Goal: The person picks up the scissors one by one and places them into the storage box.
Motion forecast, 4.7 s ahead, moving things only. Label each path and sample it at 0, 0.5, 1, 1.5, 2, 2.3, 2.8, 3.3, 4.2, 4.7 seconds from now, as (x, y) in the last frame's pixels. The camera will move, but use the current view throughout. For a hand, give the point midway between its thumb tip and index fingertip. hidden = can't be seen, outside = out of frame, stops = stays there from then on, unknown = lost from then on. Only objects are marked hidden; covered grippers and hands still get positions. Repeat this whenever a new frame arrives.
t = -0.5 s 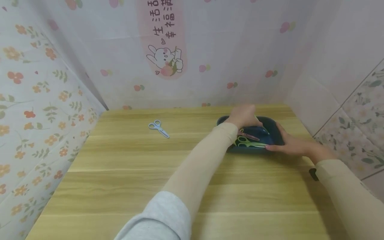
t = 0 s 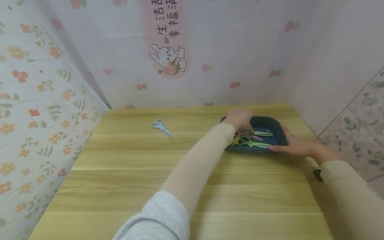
light blue scissors: (162, 128) (162, 128) (162, 128) (162, 128) (162, 128) (162, 128) (160, 127) (159, 131) (157, 142) (157, 142)
left hand: (254, 131) (248, 120) (217, 100) (185, 92) (166, 103) (162, 112) (160, 123) (156, 129) (150, 144) (151, 147)

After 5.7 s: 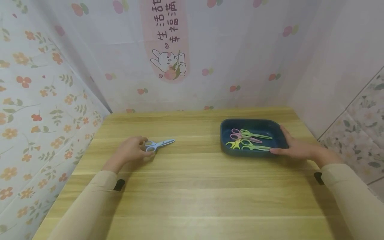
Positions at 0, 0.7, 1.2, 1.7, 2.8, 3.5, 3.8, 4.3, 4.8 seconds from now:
light blue scissors: (160, 145) (158, 138) (161, 134) (170, 130) (207, 113) (242, 116) (258, 125) (262, 131) (262, 136)
left hand: (152, 147) (152, 140) (155, 135) (165, 132) (203, 114) (239, 121) (255, 132) (263, 135) (262, 144)

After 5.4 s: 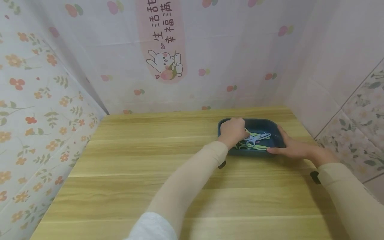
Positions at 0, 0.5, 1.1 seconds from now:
left hand: (247, 135) (217, 108) (180, 114)

